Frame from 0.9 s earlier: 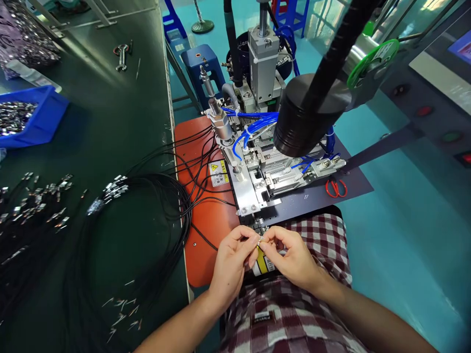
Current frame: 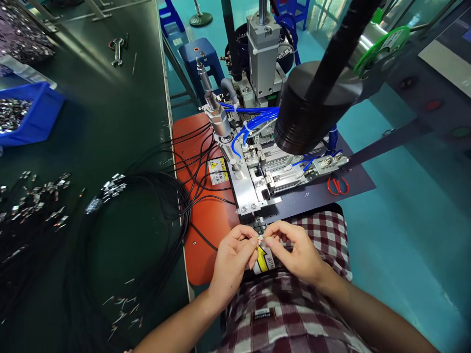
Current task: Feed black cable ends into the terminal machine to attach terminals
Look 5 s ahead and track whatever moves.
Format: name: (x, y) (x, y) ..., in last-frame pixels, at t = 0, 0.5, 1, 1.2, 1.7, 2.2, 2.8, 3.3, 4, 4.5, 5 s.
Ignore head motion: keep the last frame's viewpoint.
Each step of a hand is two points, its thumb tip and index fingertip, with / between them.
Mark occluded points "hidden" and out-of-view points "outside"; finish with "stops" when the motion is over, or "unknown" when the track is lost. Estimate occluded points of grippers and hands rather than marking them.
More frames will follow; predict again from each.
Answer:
left hand: (257, 235)/(257, 239) (261, 237)/(256, 241) (258, 238)/(256, 241) (255, 236)/(254, 240) (258, 240)/(257, 243) (259, 241)/(256, 244) (261, 246)/(259, 247) (264, 249)/(260, 251) (261, 243)/(258, 247) stops

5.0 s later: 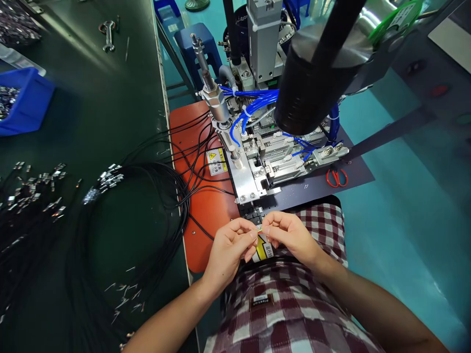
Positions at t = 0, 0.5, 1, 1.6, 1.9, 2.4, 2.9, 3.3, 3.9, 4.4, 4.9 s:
left hand: (259, 229)/(257, 234) (259, 229)/(256, 233) (261, 234)/(259, 233) (256, 227)/(256, 223) (247, 221)/(258, 214) stops
right hand: (261, 229)/(265, 232) (261, 229)/(262, 232) (262, 226)/(266, 234) (269, 215)/(273, 222) (264, 207)/(269, 213) (263, 206)/(267, 212) stops

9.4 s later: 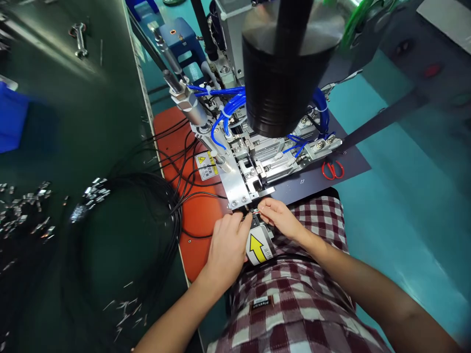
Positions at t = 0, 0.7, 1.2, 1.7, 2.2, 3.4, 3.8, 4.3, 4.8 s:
black cable: (195, 237) (200, 236) (199, 235) (198, 228) (219, 217) stops
black cable: hidden hidden hidden hidden hidden (171, 219) (186, 232) (192, 231) (204, 217)
looped bundle of black cables: (128, 180) (128, 180) (128, 180) (128, 180) (128, 180) (128, 180) (128, 180) (118, 181) (123, 182)
left hand: (245, 227)/(252, 213) (247, 227)/(255, 213) (238, 231)/(246, 215) (233, 245)/(225, 223) (233, 246)/(225, 223) (175, 233)/(179, 230) (201, 236)/(197, 243) (180, 249)/(164, 237) (194, 232)/(195, 225)
right hand: (258, 204)/(265, 215) (264, 201)/(268, 213) (259, 203)/(262, 213) (265, 201)/(265, 211) (286, 205)/(284, 212) (293, 219)/(296, 230) (235, 270)/(217, 268) (218, 276)/(212, 267) (256, 246)/(247, 244)

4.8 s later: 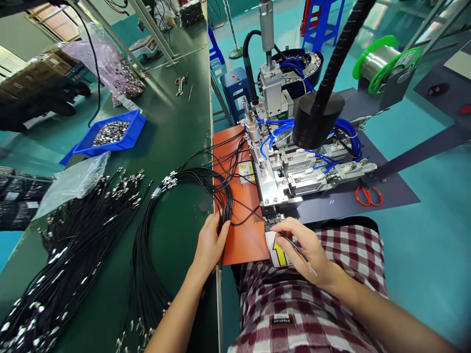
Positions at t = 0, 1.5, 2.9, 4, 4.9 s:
black cable: (244, 206) (241, 225) (242, 225) (243, 225) (243, 232)
looped bundle of black cables: (188, 176) (199, 173) stops
left hand: (230, 222)/(231, 217) (285, 236)/(289, 228) (285, 231)/(285, 234) (287, 234)/(282, 235) (285, 244)/(288, 245)
right hand: (281, 238)/(275, 234) (289, 228)/(290, 233) (285, 233)/(288, 238) (287, 232)/(289, 237) (294, 236)/(296, 243)

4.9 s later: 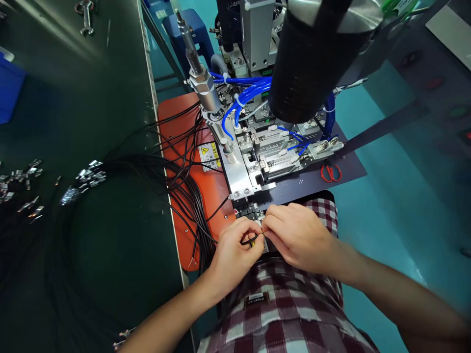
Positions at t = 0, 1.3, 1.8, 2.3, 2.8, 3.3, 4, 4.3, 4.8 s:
black cable: (209, 234) (206, 228) (206, 225) stops
left hand: (260, 237)/(263, 238) (264, 234)/(259, 236) (258, 225)/(254, 230) (257, 225)/(253, 232) (256, 224)/(252, 229) stops
right hand: (269, 229)/(271, 234) (267, 228)/(263, 230) (269, 220)/(268, 226) (264, 221)/(262, 227) (260, 222)/(259, 225) (258, 222)/(260, 227) (259, 223)/(261, 229) stops

